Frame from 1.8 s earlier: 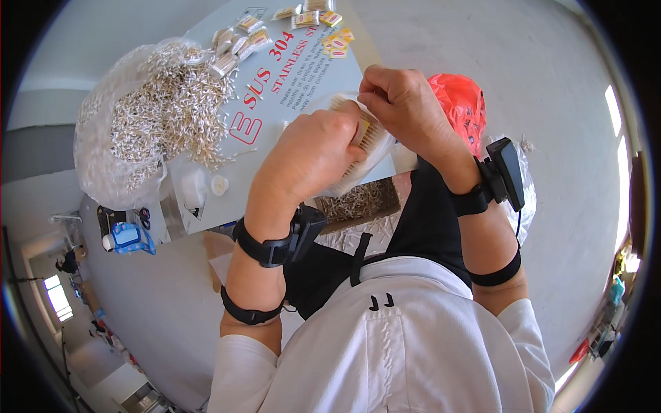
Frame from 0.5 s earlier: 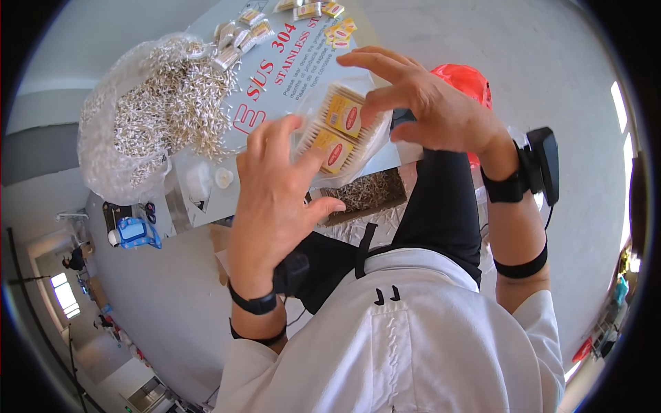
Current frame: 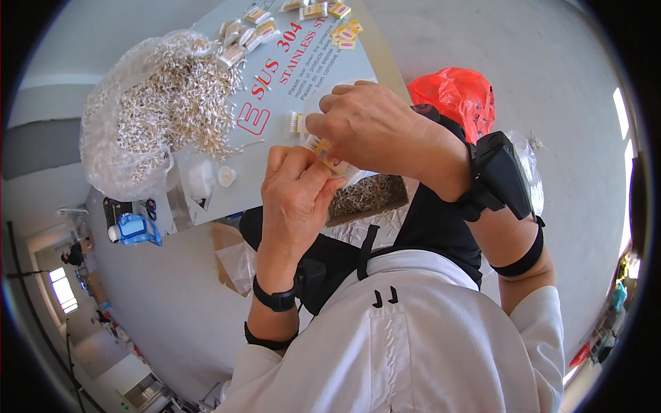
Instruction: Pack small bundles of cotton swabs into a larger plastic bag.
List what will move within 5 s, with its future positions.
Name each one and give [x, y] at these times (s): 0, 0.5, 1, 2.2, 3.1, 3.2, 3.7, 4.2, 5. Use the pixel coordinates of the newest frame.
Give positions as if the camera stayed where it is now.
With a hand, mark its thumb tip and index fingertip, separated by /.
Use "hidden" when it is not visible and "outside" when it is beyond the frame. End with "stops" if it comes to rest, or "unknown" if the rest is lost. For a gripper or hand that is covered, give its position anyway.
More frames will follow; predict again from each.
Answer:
clear zip bag filled with cotton swab packs: [341, 145] [340, 141] [347, 132] [340, 128] [335, 140] [335, 139] [337, 137] [336, 139] [340, 135]
left hand: [337, 184]/[329, 175] [335, 176]/[323, 172] [320, 171]/[310, 164] [314, 150]/[318, 142] [305, 157]/[297, 156] [306, 159]/[296, 154] [315, 169]/[307, 153] [309, 152]/[295, 151] [304, 156]/[326, 126]
right hand: [335, 145]/[335, 133] [343, 128]/[345, 117] [400, 123]/[366, 111] [390, 122]/[378, 110] [335, 142]/[335, 137] [340, 142]/[342, 137] [344, 144]/[342, 140] [336, 151]/[340, 139] [382, 140]/[374, 121]

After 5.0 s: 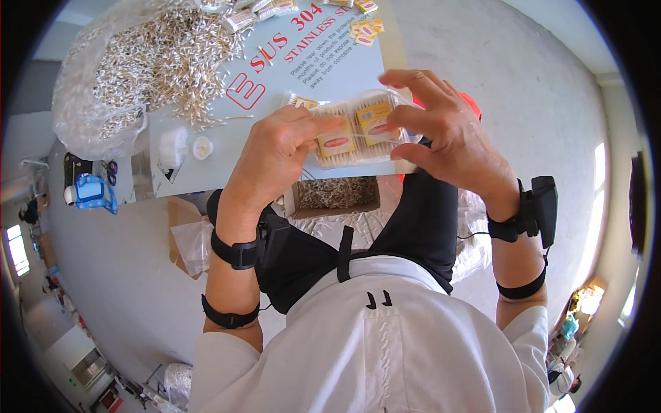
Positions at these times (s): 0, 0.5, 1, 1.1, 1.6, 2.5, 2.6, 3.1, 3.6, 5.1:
clear zip bag filled with cotton swab packs: [355, 130] [356, 137] [361, 130] [361, 127] [367, 124] [357, 138] [356, 138] [360, 136] [357, 135] [351, 128]
left hand: [307, 143]/[342, 117] [310, 144]/[350, 120] [336, 127]/[334, 109] [345, 121]/[345, 104] [344, 106]/[345, 103] [336, 129]/[339, 126] [339, 133]/[341, 128] [341, 130]/[346, 126] [335, 130]/[340, 126] [320, 128]/[323, 124]
right hand: [398, 146]/[397, 125] [367, 149]/[375, 132] [376, 149]/[370, 132] [381, 147]/[378, 136] [378, 158]/[356, 135] [373, 142]/[368, 123] [371, 141]/[367, 125] [371, 136]/[374, 127] [379, 139]/[381, 125] [385, 139]/[402, 128]

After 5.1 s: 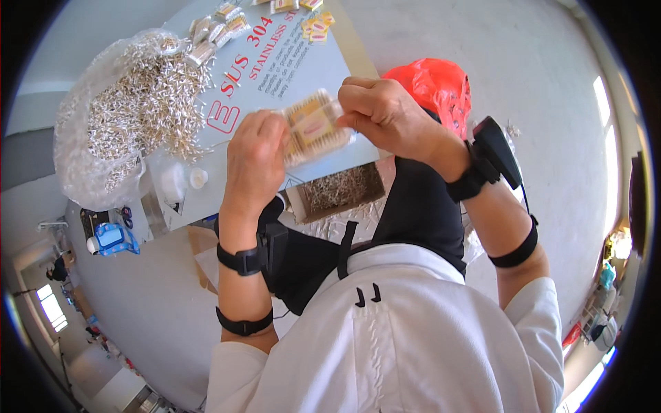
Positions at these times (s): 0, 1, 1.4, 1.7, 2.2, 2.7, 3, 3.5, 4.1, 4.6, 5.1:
left hand: [283, 135]/[282, 132] [291, 127]/[288, 125] [269, 150]/[257, 132] [262, 152]/[250, 138] [256, 153]/[245, 150] [251, 156]/[245, 153] [253, 158]/[242, 149] [254, 155]/[247, 154] [251, 154]/[245, 153] [256, 153]/[251, 149] [259, 155]/[255, 150]
right hand: [342, 129]/[356, 113] [310, 125]/[310, 120] [319, 122]/[316, 115] [322, 119]/[319, 110] [319, 120]/[324, 111] [324, 121]/[330, 110] [325, 120]/[332, 110] [329, 119]/[335, 108] [321, 118]/[330, 108] [316, 129]/[311, 113] [278, 152]/[277, 142]

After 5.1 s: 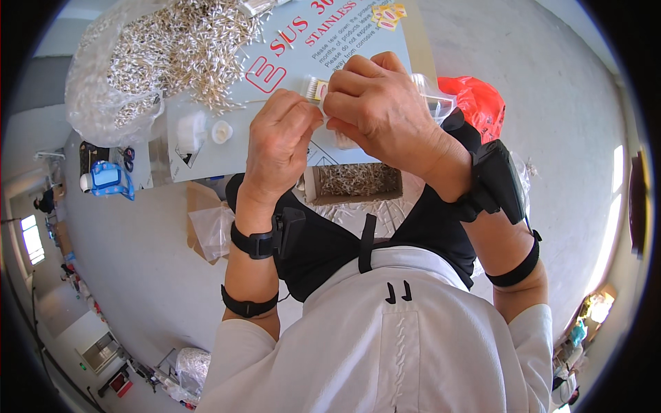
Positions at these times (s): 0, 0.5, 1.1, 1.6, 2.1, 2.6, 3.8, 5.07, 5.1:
left hand: [315, 123]/[315, 116] [303, 122]/[304, 117] [305, 120]/[298, 119] [307, 120]/[300, 120] [303, 119]/[296, 119] [305, 123]/[298, 112] [363, 110]/[364, 107] [367, 119]/[368, 112] [366, 119]/[367, 112]
right hand: [337, 125]/[342, 114] [371, 116]/[380, 102] [423, 119]/[423, 100] [447, 115]/[444, 96] [440, 116]/[451, 107] [438, 124]/[451, 114] [393, 134]/[389, 114] [387, 115]/[394, 112] [387, 114]/[393, 113]

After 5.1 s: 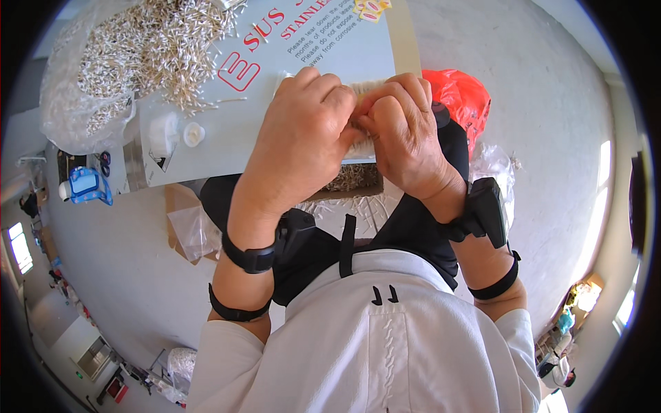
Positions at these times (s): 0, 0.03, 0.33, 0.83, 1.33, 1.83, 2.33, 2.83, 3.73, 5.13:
clear zip bag filled with cotton swab packs: [358, 124] [358, 124] [358, 120] [357, 120] [360, 121] [351, 125] [348, 124] [349, 122] [330, 123] [346, 120]
left hand: [344, 123]/[345, 116] [343, 122]/[344, 115] [338, 120]/[340, 115] [335, 119]/[335, 116] [331, 129]/[337, 123] [333, 124]/[335, 120] [334, 123]/[336, 112] [290, 133]/[285, 119] [278, 133]/[268, 131] [285, 129]/[278, 125]
right hand: [367, 117]/[374, 116] [366, 117]/[373, 116] [386, 127]/[392, 112] [427, 130]/[436, 118] [431, 132]/[427, 123] [366, 131]/[375, 119] [359, 127]/[359, 114] [369, 118]/[373, 112] [329, 129]/[331, 111] [371, 109]/[378, 105]

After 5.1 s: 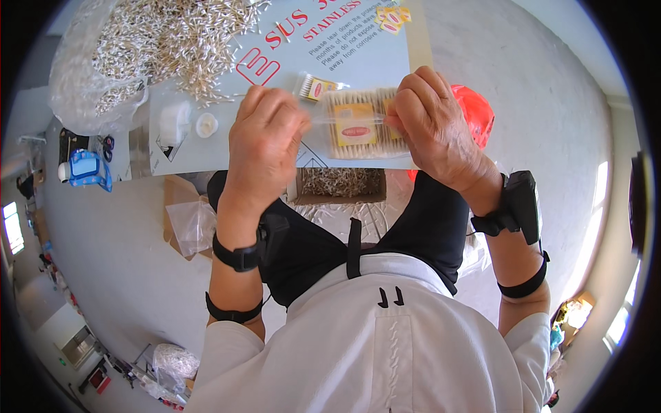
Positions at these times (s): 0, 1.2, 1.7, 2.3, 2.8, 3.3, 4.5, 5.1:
clear zip bag filled with cotton swab packs: [370, 123] [382, 126] [383, 125] [391, 125] [389, 120] [388, 119] [374, 123] [381, 123]
left hand: [310, 126]/[304, 121] [371, 128]/[369, 121] [373, 127]/[373, 122] [380, 122]/[382, 118] [380, 117]/[379, 116] [374, 117]/[374, 118] [262, 134]/[263, 113] [368, 123]/[365, 117]
right hand: [392, 115]/[401, 111] [395, 128]/[396, 121] [405, 127]/[413, 114] [417, 128]/[426, 118] [443, 122]/[448, 118] [420, 123]/[426, 109] [405, 122]/[417, 116] [389, 122]/[399, 114]

